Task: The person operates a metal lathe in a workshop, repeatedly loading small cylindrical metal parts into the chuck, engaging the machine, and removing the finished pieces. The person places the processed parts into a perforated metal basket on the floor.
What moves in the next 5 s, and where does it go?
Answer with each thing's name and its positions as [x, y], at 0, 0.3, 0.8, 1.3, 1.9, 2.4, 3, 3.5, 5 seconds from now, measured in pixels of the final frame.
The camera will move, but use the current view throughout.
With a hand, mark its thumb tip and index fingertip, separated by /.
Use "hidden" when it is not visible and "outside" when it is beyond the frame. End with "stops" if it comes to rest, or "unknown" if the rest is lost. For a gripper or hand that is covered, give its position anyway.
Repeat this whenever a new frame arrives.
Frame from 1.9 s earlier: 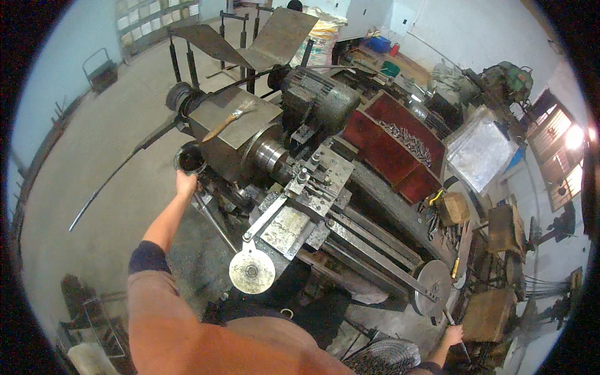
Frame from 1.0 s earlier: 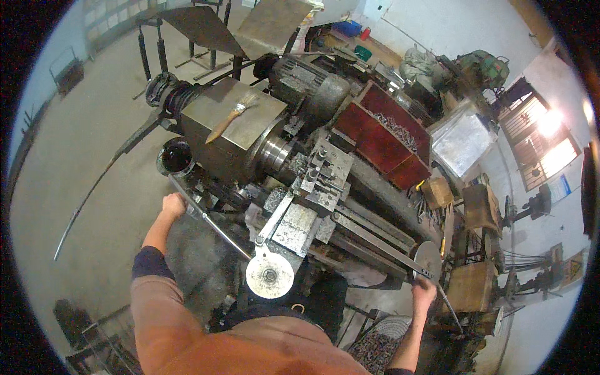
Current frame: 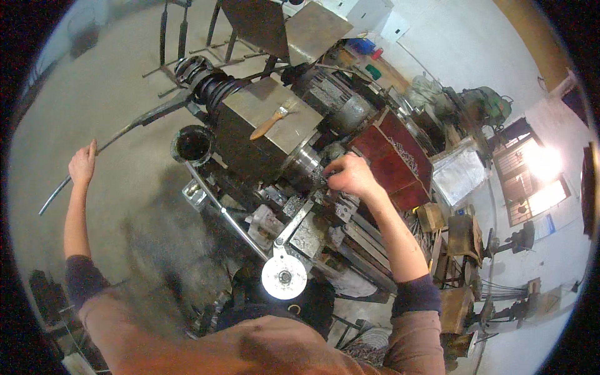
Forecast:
long steel chuck clamping lever: [111, 142] [120, 156] [114, 149] [143, 183] [146, 164] stops
small cylindrical metal part: hidden hidden hidden [314, 169] [347, 278] [360, 289] stops
left hand: [94, 141]/[92, 153] [104, 157]/[99, 171] [98, 149]/[95, 163] [145, 204]/[130, 210] [325, 265]/[327, 256] [360, 293]/[362, 289] [357, 294]/[362, 288] [359, 291]/[365, 285] [352, 289]/[354, 283]
right hand: [332, 182]/[327, 173] [315, 177]/[317, 171] [319, 179]/[324, 173] [316, 177]/[323, 169] [360, 309]/[340, 284] [370, 314]/[350, 294] [372, 319]/[354, 297] [365, 314]/[355, 295] [353, 307]/[356, 293]

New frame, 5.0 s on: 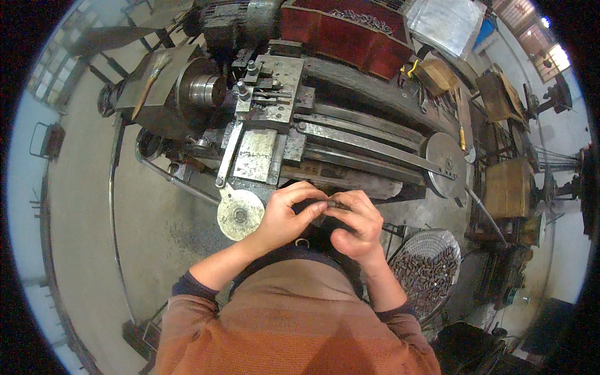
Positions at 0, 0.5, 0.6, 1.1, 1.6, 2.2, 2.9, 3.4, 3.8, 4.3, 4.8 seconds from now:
small cylindrical metal part: [330, 202] [326, 199] [325, 200] [324, 196] [353, 77] hidden hidden hidden hidden hidden hidden
small cylindrical metal part: hidden hidden hidden hidden hidden hidden [412, 260] [426, 244] [359, 196] [281, 178] [244, 90]
left hand: [323, 206]/[325, 195] [318, 200]/[325, 196] [319, 200]/[326, 197] [317, 197]/[319, 189] [263, 176]/[268, 162] [190, 163]/[185, 156] [190, 165]/[187, 159] [188, 163]/[187, 154] [337, 199]/[328, 190] [270, 192]/[269, 190] [122, 202]/[112, 191]
right hand: [331, 230]/[331, 209] [326, 230]/[328, 206] [328, 229]/[327, 205] [325, 222]/[322, 203] [360, 110]/[355, 84] [377, 225]/[385, 208] [410, 269]/[413, 259] [418, 259]/[423, 243] [361, 245]/[359, 203] [303, 215]/[276, 196] [249, 99]/[242, 90]

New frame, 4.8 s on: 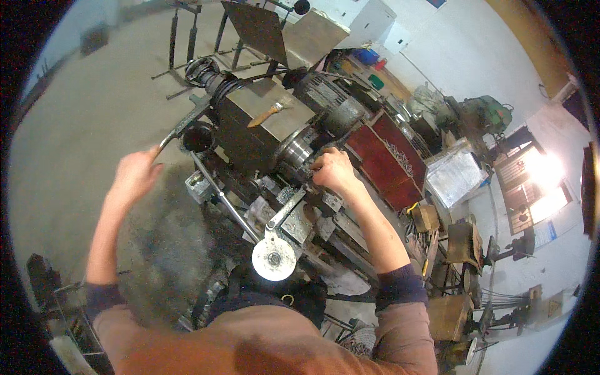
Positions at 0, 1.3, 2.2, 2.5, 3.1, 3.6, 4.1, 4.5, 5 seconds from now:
long steel chuck clamping lever: [150, 157] [123, 127] [127, 134] stops
cross-slide lever with pale disc: [222, 196] [222, 196] [222, 196] [220, 202] [219, 201] [219, 202] [201, 208] [184, 237] [185, 231]
carriage feed lever with grey disc: hidden hidden [423, 323] [417, 329] [400, 341] [398, 338] [413, 332] [402, 339] [397, 339]
lathe carriage with tool block: [328, 192] [328, 192] [321, 183] [323, 180] [327, 183] [321, 179] [318, 181] [314, 192] [314, 192]
left hand: [162, 172]/[158, 153] [107, 144]/[108, 137] [189, 161]/[189, 162] [205, 159]/[203, 162] [205, 165]/[201, 163] [200, 161]/[199, 164] [175, 174]/[177, 178] [149, 215]/[145, 212] [148, 207]/[142, 201]
right hand: [319, 178]/[315, 168] [317, 176]/[313, 165] [415, 323]/[421, 320] [412, 332]/[416, 333] [393, 349]/[396, 352] [394, 344]/[395, 349] [411, 335]/[414, 337] [398, 349]/[401, 353] [390, 346]/[389, 354]

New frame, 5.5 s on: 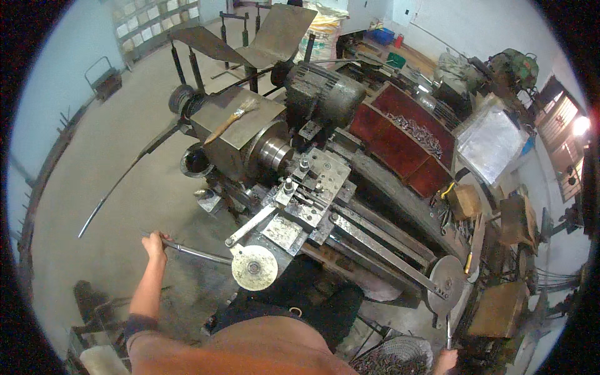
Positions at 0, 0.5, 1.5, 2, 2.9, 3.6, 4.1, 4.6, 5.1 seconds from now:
long steel chuck clamping lever: [131, 167] [131, 167] [131, 167] [136, 185] stops
carriage feed lever with grey disc: [448, 339] [468, 334] stops
small cylindrical metal part: hidden hidden hidden [287, 159] [300, 238] [300, 246] [293, 242] [289, 230] [295, 163]
left hand: [156, 231]/[158, 232] [170, 205]/[166, 198] [201, 196]/[198, 190] [120, 198]/[120, 208] [292, 232]/[297, 245] [291, 239]/[300, 255] [289, 236]/[294, 249] [285, 231]/[285, 235] [174, 179]/[172, 166]
right hand: [444, 348]/[447, 351] [451, 332]/[466, 328] [424, 248]/[428, 231] [287, 170]/[294, 164] [298, 268]/[291, 252] [300, 272]/[295, 255] [298, 269]/[291, 249] [296, 260]/[283, 241] [301, 170]/[299, 162]

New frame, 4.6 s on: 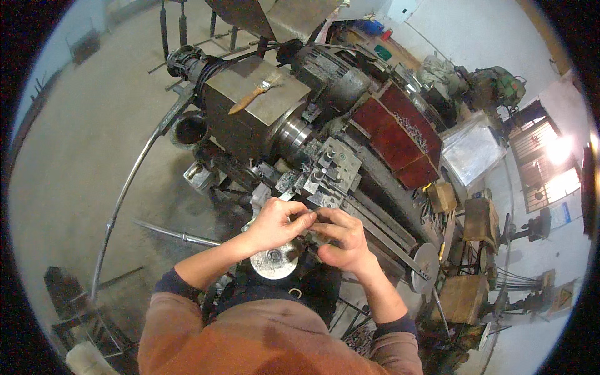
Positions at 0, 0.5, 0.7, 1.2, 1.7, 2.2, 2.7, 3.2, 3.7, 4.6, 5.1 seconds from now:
long steel chuck clamping lever: [136, 166] [136, 166] [132, 174] [118, 156] [115, 125] [115, 139] stops
cross-slide lever with pale disc: [185, 237] [185, 237] [185, 237] [185, 237] [185, 237] [185, 237] [185, 237] [185, 238] [188, 229] [220, 196] [218, 195]
carriage feed lever with grey disc: [442, 314] [442, 314] [442, 314] [442, 314] [442, 314] [442, 314] [439, 310] [417, 322] [413, 322] [418, 323] [422, 320]
lathe carriage with tool block: [330, 174] [330, 174] [330, 174] [330, 174] [330, 174] [330, 174] [328, 178] [327, 178] [331, 174] [335, 165] [329, 162]
small cylindrical metal part: [315, 216] [311, 147] [306, 148] [311, 150] [314, 147] [307, 144] [307, 144] hidden hidden hidden hidden
left hand: [313, 217]/[309, 220] [183, 155]/[179, 139] [120, 191]/[112, 179] [95, 188]/[93, 184] [110, 140]/[111, 132] [185, 168]/[189, 165] [153, 206]/[150, 203] [144, 202]/[143, 200] [145, 190]/[144, 185] [191, 146]/[185, 137] [186, 147]/[179, 138]
right hand: [323, 245]/[313, 227] [321, 156]/[316, 147] [313, 152]/[309, 146] [314, 153]/[312, 148] [319, 154]/[315, 147] [419, 251]/[421, 242] [435, 307]/[437, 307] [411, 329]/[414, 332] [407, 330]/[410, 332] [414, 330]/[416, 333] [419, 323]/[423, 326]

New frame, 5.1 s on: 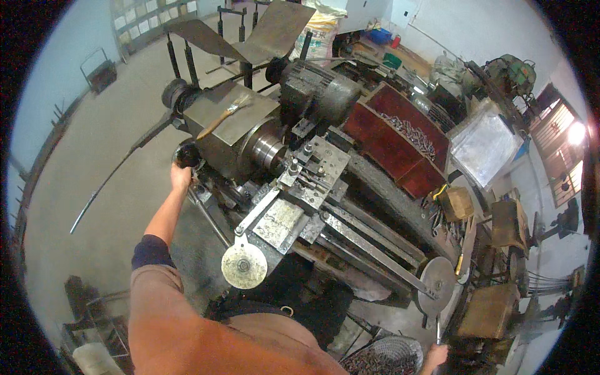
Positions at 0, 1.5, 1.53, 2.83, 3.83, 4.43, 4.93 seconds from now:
carriage feed lever with grey disc: [438, 340] [451, 312] stops
small cylindrical metal part: hidden hidden hidden hidden [398, 374] [402, 315] [282, 156]
left hand: [185, 169]/[179, 160] [194, 181]/[193, 178] [194, 181]/[193, 178] [184, 190]/[185, 186] [177, 188]/[181, 183] [159, 166]/[162, 164] [105, 170]/[106, 180]
right hand: [435, 344]/[440, 347] outside outside [405, 374]/[417, 366] outside [394, 330]/[404, 315] [286, 171]/[287, 161]

